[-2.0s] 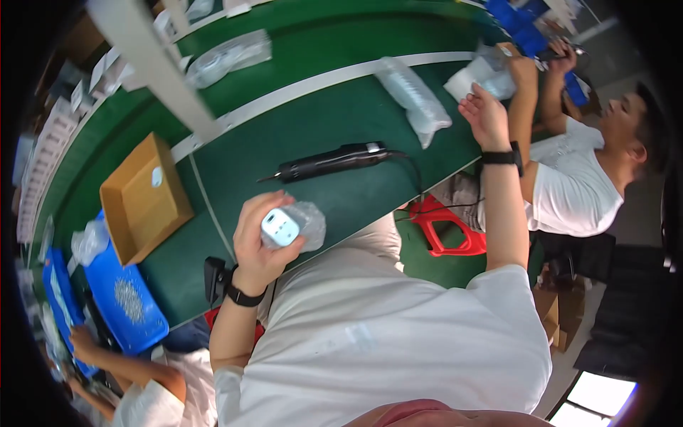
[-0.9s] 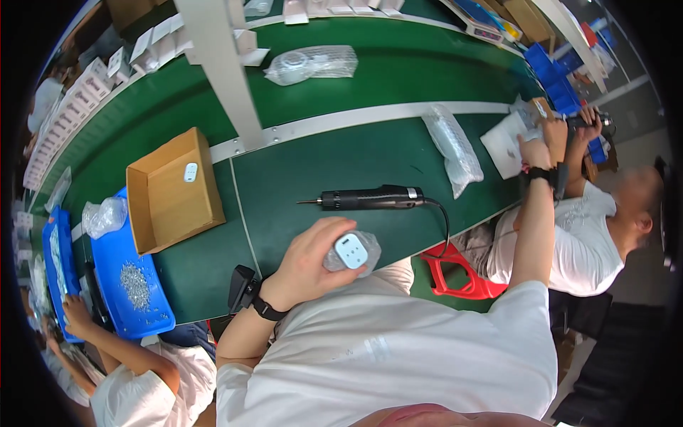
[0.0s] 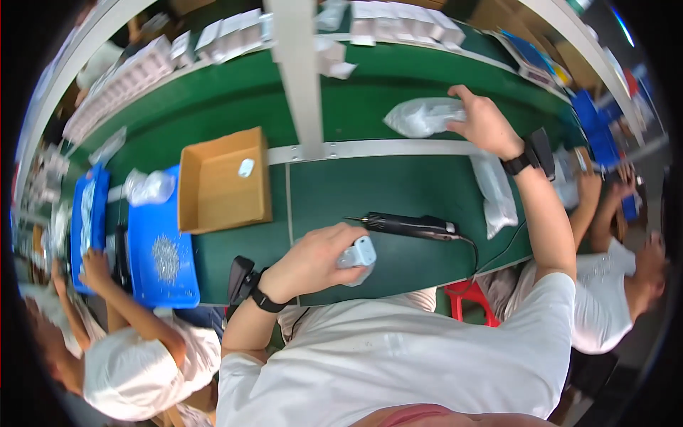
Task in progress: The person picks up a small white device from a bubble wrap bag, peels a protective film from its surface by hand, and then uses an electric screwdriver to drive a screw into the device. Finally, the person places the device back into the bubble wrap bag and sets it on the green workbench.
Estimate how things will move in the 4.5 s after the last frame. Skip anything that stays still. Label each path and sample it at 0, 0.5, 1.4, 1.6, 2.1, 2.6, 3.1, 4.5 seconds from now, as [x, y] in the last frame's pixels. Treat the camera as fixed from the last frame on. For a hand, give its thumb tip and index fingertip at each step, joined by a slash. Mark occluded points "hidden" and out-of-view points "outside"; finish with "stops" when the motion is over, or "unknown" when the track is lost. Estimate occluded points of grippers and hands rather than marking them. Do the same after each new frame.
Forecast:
bubble-wrapped white handheld fan: [357, 259] [365, 263] [374, 256] [373, 253] [377, 253] [384, 260] [382, 265] [384, 271]
bubble-wrapped white handheld fan: [427, 116] [461, 176] [459, 184] [465, 178] [474, 168] [471, 194] stops
black electric screwdriver: [408, 225] [408, 225] [408, 225] [408, 225] [408, 225] [408, 225] [416, 222] [476, 188]
small white end cap: [363, 251] [372, 256] [364, 248] [363, 244] [366, 244] [379, 251] [378, 255] hidden
left hand: [361, 270]/[366, 240] [368, 271]/[376, 244] [374, 269]/[382, 233] [373, 266]/[378, 229] [377, 262]/[379, 223] [380, 269]/[389, 234] [383, 276]/[391, 246] [405, 258]/[400, 220]
right hand: [452, 125]/[450, 93] [447, 179]/[472, 136] [446, 191]/[473, 163] [454, 184]/[482, 156] [473, 183]/[493, 178] [471, 226]/[491, 212] [441, 240]/[445, 214] [436, 200]/[456, 155]

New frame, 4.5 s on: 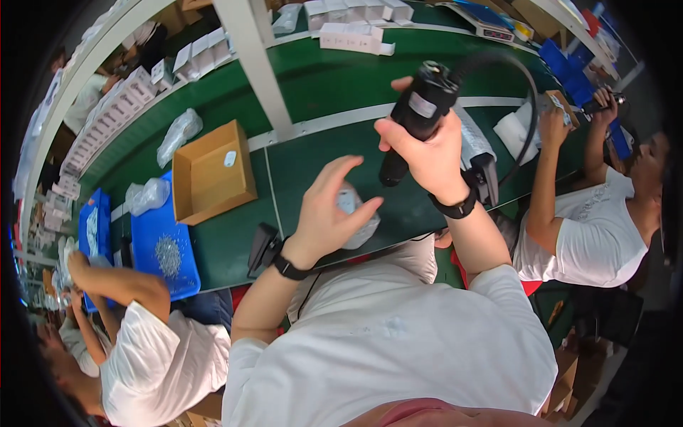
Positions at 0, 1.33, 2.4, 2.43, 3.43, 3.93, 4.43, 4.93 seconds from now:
bubble-wrapped white handheld fan: [355, 217] [340, 227] [342, 225] [343, 226] [339, 227] [340, 232] stops
black electric screwdriver: [418, 117] [313, 158] [308, 146] [309, 147] [313, 178] [282, 199] [269, 199] [262, 198]
left hand: [373, 201]/[359, 165] [367, 230]/[342, 196] [368, 225]/[343, 194] [369, 225]/[344, 195] [337, 208]/[340, 200] stops
right hand: [376, 130]/[386, 91] [330, 130]/[304, 86] [319, 127]/[310, 94] [318, 128]/[310, 95] [408, 116]/[331, 51] [350, 160]/[306, 101] [316, 165]/[292, 114] [304, 169]/[287, 125]

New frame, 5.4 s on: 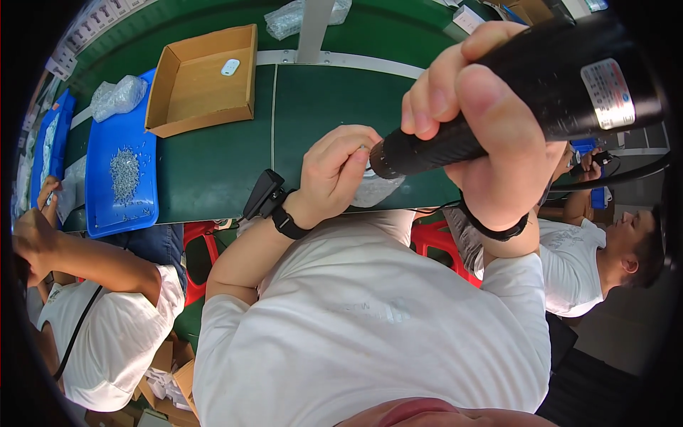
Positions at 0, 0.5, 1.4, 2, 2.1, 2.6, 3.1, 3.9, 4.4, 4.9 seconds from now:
bubble-wrapped white handheld fan: [375, 185] [375, 179] [340, 113] [392, 150] [392, 150] [392, 150] [392, 150] [378, 123] [490, 138] [534, 202]
bubble-wrapped white handheld fan: [301, 16] [301, 16] [301, 16] [301, 16] [301, 16] [301, 16] [301, 16] [301, 16] [301, 16] [420, 36]
black electric screwdriver: [504, 105] [522, 104] [424, 140] [421, 135] stops
small white end cap: hidden [370, 168] hidden hidden hidden hidden hidden hidden [474, 141] [546, 216]
left hand: [362, 149]/[370, 145] [367, 153]/[377, 150] [394, 156]/[393, 153] [473, 118]/[472, 117] [493, 115]/[491, 113] [479, 114]/[478, 115] [478, 79]/[483, 84] [342, 152]/[362, 116] [448, 145]/[475, 114] [408, 46]/[397, 30]
right hand: [503, 81]/[464, 29] [561, 79]/[513, 11] [440, 149]/[425, 140] [405, 150]/[387, 145] [395, 161]/[385, 152] [393, 177]/[397, 168] [393, 175]/[396, 170] [397, 176]/[401, 153] [454, 140]/[490, 111] [532, 199]/[540, 190]

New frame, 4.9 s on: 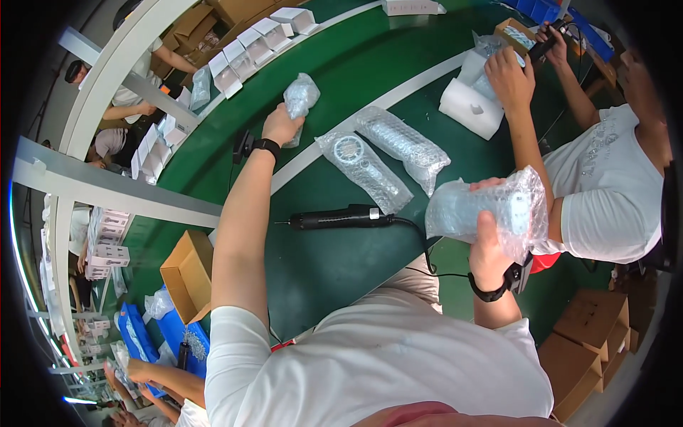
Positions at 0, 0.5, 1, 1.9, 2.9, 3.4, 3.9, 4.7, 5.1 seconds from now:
bubble-wrapped white handheld fan: [486, 211] [431, 236] [388, 298] [500, 147] [474, 121] [476, 121] [463, 123] [360, 191] [262, 304]
bubble-wrapped white handheld fan: [299, 104] [266, 184] [260, 260] [257, 264] [262, 270] [256, 271] stops
small white end cap: [519, 212] [465, 242] [408, 269] hidden [483, 124] [486, 123] [450, 135] [375, 163] [333, 213]
left hand: [305, 115]/[289, 106] [233, 184]/[261, 173] [248, 263]/[266, 255] [266, 270]/[244, 264] [275, 288]/[242, 274] [263, 284]/[239, 270] [291, 297]/[254, 275] [307, 304]/[291, 285] [296, 282]/[271, 264]
right hand: [479, 212]/[496, 179] [444, 239]/[443, 183] [373, 292]/[382, 251] [499, 144]/[515, 134] [458, 124]/[481, 108] [458, 121]/[482, 104] [483, 120]/[491, 113] [374, 172]/[376, 137] [304, 264]/[283, 246]

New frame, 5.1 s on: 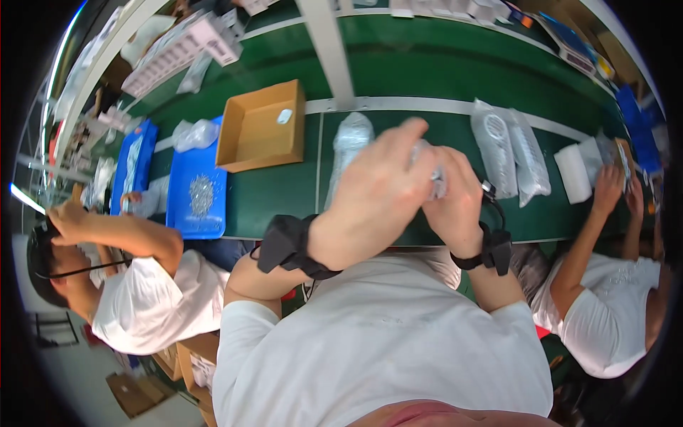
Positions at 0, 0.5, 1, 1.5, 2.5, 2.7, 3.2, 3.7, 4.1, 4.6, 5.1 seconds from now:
bubble-wrapped white handheld fan: [431, 173] [417, 177] [482, 190] [558, 168] [540, 165] stops
bubble-wrapped white handheld fan: [349, 149] [349, 149] [349, 149] [349, 149] [346, 145] [360, 151] [374, 169] [362, 177] [366, 188] [350, 197] [345, 198]
small white end cap: [484, 157] [420, 169] hidden hidden [250, 131] stops
left hand: [424, 187]/[422, 154] [410, 184]/[407, 162] [253, 108]/[258, 105] [237, 120]/[230, 125] [334, 125]/[350, 115] [334, 127]/[347, 110] [377, 182]/[370, 145] [368, 193]/[355, 153] [374, 206]/[360, 163] [362, 208]/[355, 166] [347, 208]/[336, 173]
right hand: [423, 180]/[432, 149] [400, 183]/[415, 153] [483, 185]/[494, 166] [574, 180]/[571, 173] [357, 178]/[365, 123] [343, 178]/[351, 126] [374, 191]/[369, 165] [368, 185]/[368, 159] [365, 182]/[363, 160] [352, 199]/[350, 175] [352, 195]/[348, 173]

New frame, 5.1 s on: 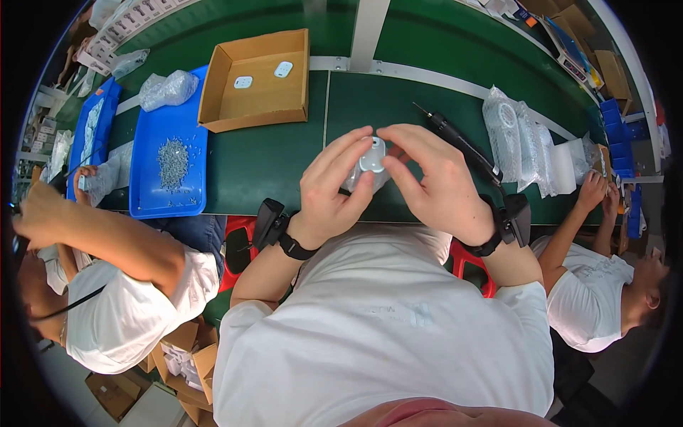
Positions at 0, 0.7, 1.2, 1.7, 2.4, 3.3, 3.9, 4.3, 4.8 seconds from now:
bubble-wrapped white handheld fan: [368, 167] [381, 170] [391, 174] [393, 177] [390, 177] [384, 175] [364, 169] [354, 170] [342, 172]
left hand: [371, 177]/[369, 137] [390, 177]/[377, 135] [397, 182]/[383, 139] [404, 183]/[390, 142] [402, 183]/[388, 143] [399, 181]/[380, 136] [390, 175]/[357, 125] [370, 183]/[345, 136] [384, 178]/[350, 126]
right hand: [387, 164]/[385, 138] [402, 163]/[395, 139] [412, 166]/[405, 147] [416, 158]/[413, 147] [413, 172]/[411, 155] [407, 169]/[407, 155] [379, 139]/[389, 135] [366, 145]/[369, 129] [382, 148]/[397, 144]

